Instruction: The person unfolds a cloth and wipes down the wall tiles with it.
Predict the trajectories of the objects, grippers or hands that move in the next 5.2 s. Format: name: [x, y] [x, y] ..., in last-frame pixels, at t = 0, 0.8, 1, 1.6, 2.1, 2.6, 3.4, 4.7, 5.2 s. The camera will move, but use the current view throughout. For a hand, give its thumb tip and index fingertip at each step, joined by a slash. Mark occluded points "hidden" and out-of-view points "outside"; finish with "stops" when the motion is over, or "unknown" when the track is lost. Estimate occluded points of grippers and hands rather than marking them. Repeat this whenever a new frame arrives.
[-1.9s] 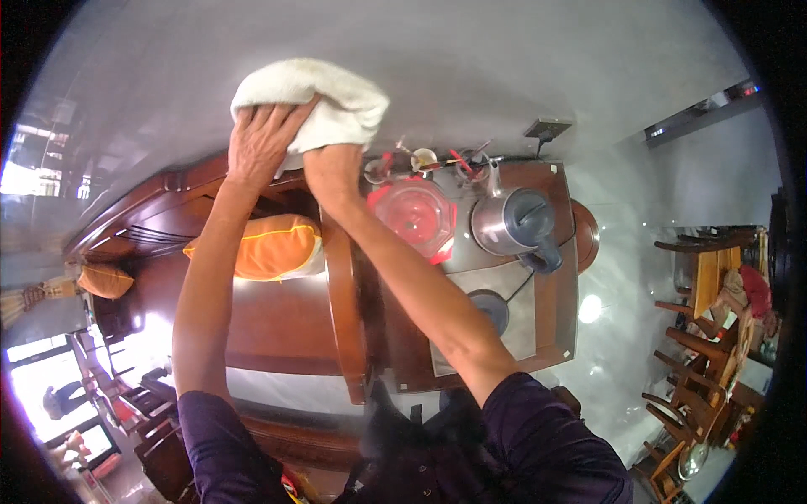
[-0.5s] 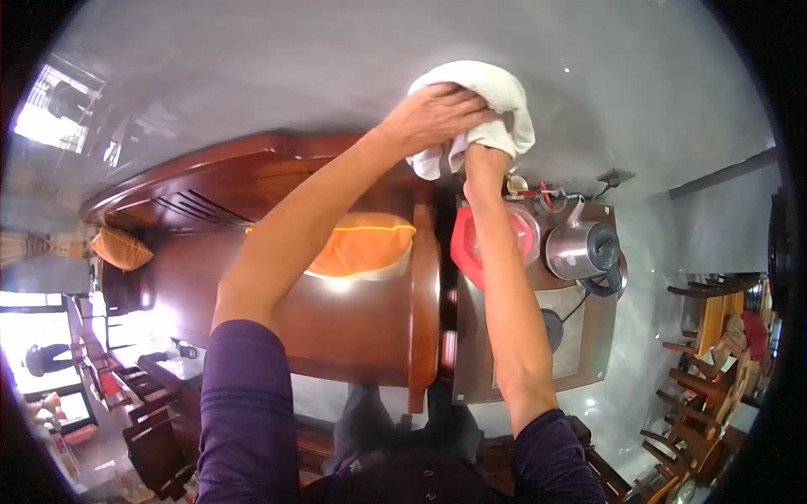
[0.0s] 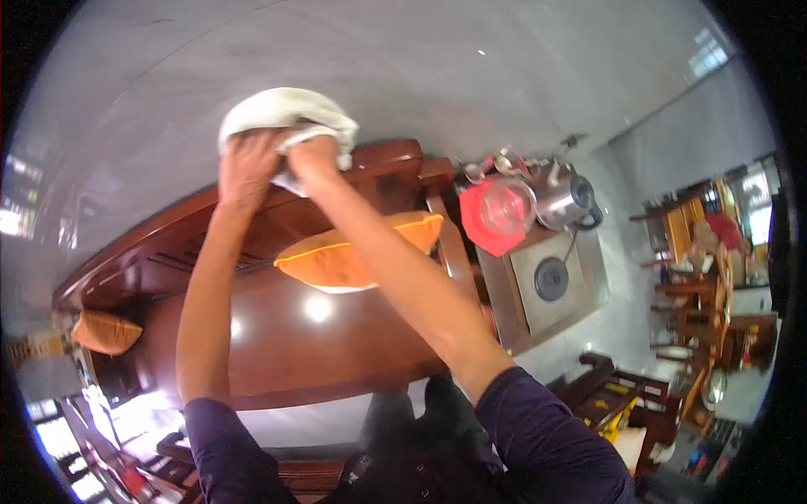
white cloth: [293, 123] [320, 361] [322, 385] [269, 381] [198, 381] [214, 369] [337, 191] [188, 191] [127, 157]
left hand: [266, 156]/[283, 124] [285, 416]/[289, 401] [301, 434]/[308, 421] [254, 429]/[245, 423] [174, 393]/[171, 383] [225, 401]/[225, 385] [226, 200]/[239, 203] [160, 196]/[148, 173] [134, 187]/[89, 166]
right hand: [286, 137]/[286, 129] [308, 350]/[326, 291] [313, 371]/[332, 318] [253, 371]/[285, 309] [214, 389]/[230, 347] [218, 371]/[223, 350] [345, 186]/[366, 165] [153, 197]/[170, 170] [125, 156]/[128, 130]

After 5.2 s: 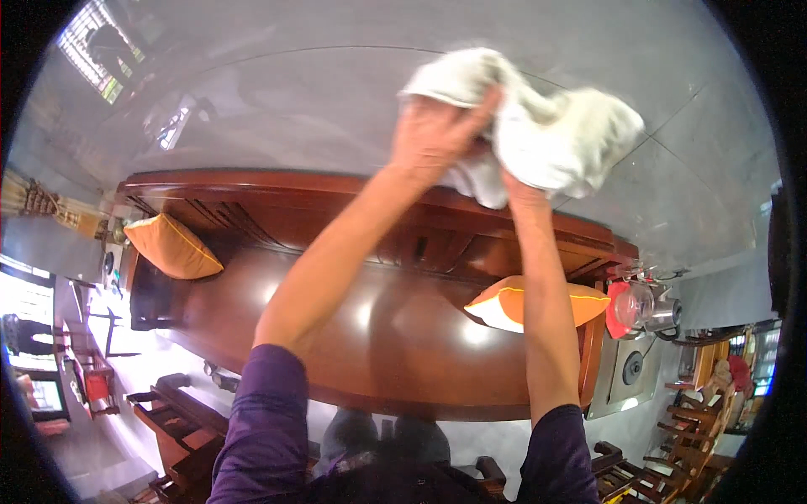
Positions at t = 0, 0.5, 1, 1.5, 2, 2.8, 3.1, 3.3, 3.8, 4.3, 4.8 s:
white cloth: [530, 126] [415, 154] [564, 198] [566, 197] [454, 167] [270, 163] [290, 81] [450, 100] [357, 163] [420, 178] [238, 163]
left hand: [477, 147]/[499, 89] [374, 168]/[354, 129] [525, 190]/[564, 177] [539, 183]/[577, 178] [403, 162]/[432, 142] [259, 160]/[225, 138] [276, 82]/[242, 49] [406, 109]/[435, 74] [332, 148]/[320, 128] [400, 177]/[413, 154] [220, 160]/[219, 143]
right hand: [510, 116]/[525, 96] [413, 159]/[440, 128] [557, 198]/[586, 197] [553, 190]/[573, 189] [436, 181]/[444, 170] [251, 173]/[266, 145] [278, 88]/[284, 50] [410, 129]/[426, 106] [347, 166]/[373, 143] [407, 182]/[425, 164] [225, 162]/[233, 153]

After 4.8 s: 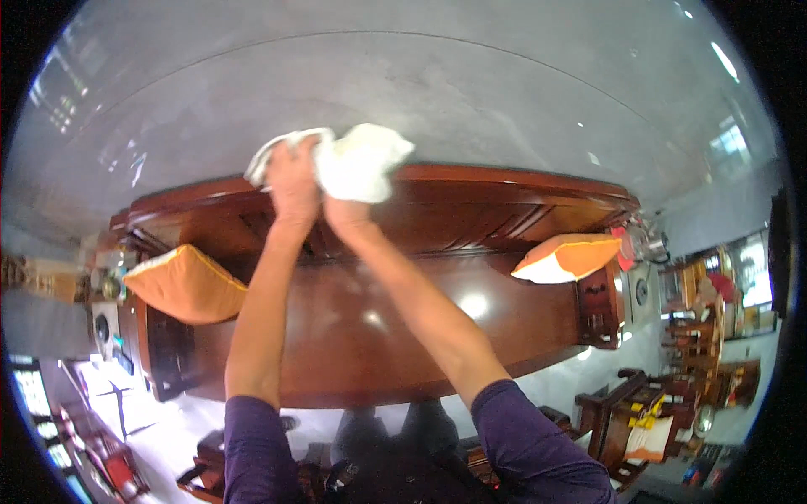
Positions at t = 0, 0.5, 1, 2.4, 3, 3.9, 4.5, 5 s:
white cloth: [344, 161] [279, 101] [511, 111] [347, 350] [352, 388] [318, 319] [298, 154] [133, 146]
left hand: [311, 159]/[310, 138] [267, 101]/[234, 77] [474, 106]/[522, 92] [243, 373]/[236, 331] [378, 450]/[373, 427] [304, 385]/[313, 359] [237, 154]/[255, 144] [91, 176]/[100, 163]
right hand: [328, 160]/[338, 149] [259, 115]/[264, 76] [490, 112]/[512, 92] [381, 350]/[388, 340] [352, 372]/[355, 365] [302, 297]/[309, 289] [272, 118]/[287, 106] [132, 148]/[134, 134]

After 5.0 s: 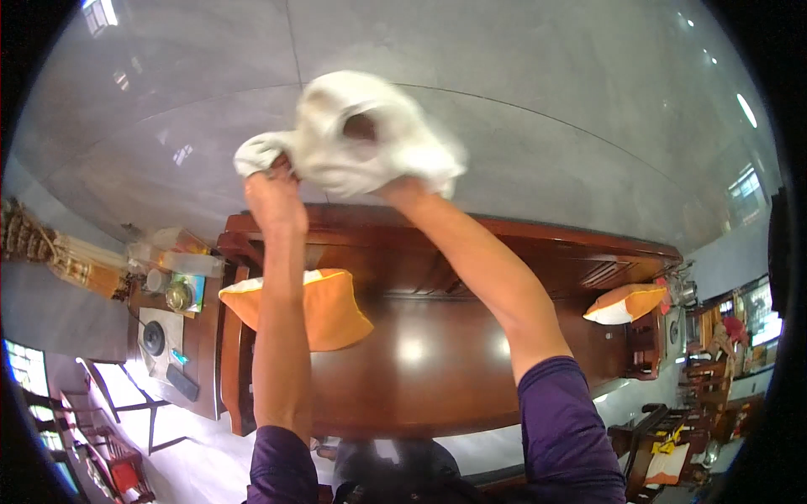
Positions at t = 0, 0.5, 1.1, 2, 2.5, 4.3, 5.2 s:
white cloth: [353, 139] [494, 222] [368, 200] [313, 174] [242, 169] [342, 130] [206, 186]
left hand: [251, 153]/[271, 140] [466, 212]/[471, 190] [306, 192]/[310, 177] [283, 190]/[277, 165] [204, 175]/[218, 162] [227, 107]/[253, 106] [186, 201]/[200, 200]
right hand: [356, 142]/[363, 126] [513, 202]/[501, 191] [389, 185]/[361, 174] [284, 171]/[283, 148] [212, 183]/[207, 161] [300, 118]/[291, 95] [186, 197]/[195, 189]

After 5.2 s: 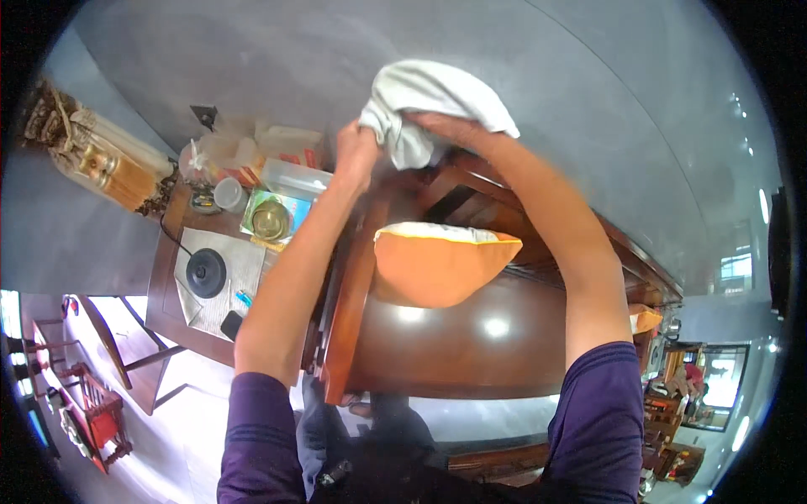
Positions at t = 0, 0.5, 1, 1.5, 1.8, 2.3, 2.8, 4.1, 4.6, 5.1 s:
white cloth: [429, 101] [434, 116] outside [367, 134] [390, 129] [480, 17] [415, 60] [124, 309] [142, 289] [144, 265]
left hand: [378, 103]/[387, 110] [396, 132]/[404, 128] [288, 13]/[315, 17] [343, 151]/[357, 149] [362, 148]/[370, 145] [388, 41]/[387, 30] [362, 83]/[378, 82] [56, 367]/[64, 360] [78, 332]/[87, 331] [83, 316]/[92, 312]
right hand: [407, 102]/[400, 94] [424, 128]/[417, 101] [357, 7]/outside [358, 144]/[354, 114] [384, 146]/[379, 113] [481, 62]/[475, 38] [430, 96]/[421, 81] [197, 315]/[209, 283] [193, 286]/[211, 252] [193, 249]/[223, 215]

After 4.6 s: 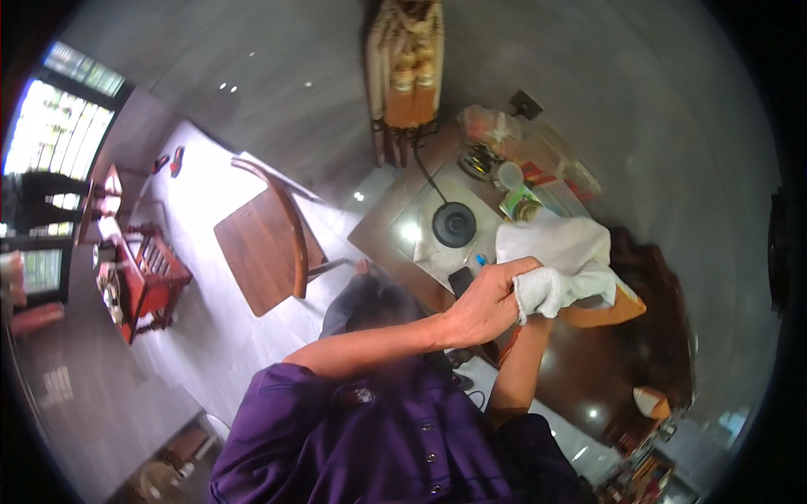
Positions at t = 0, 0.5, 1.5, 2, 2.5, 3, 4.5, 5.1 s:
white cloth: [557, 262] [568, 248] [612, 54] [607, 107] [563, 48] outside outside [628, 76]
left hand: [540, 286]/[545, 287] [557, 276]/[567, 276] outside [589, 79]/[619, 81] [541, 31]/[562, 8] outside outside [595, 68]/[606, 48]
right hand: [547, 264]/[559, 245] [571, 244]/[581, 228] [593, 42]/[612, 41] [589, 86]/[607, 98] [551, 25]/[575, 41] outside outside [620, 69]/[628, 64]

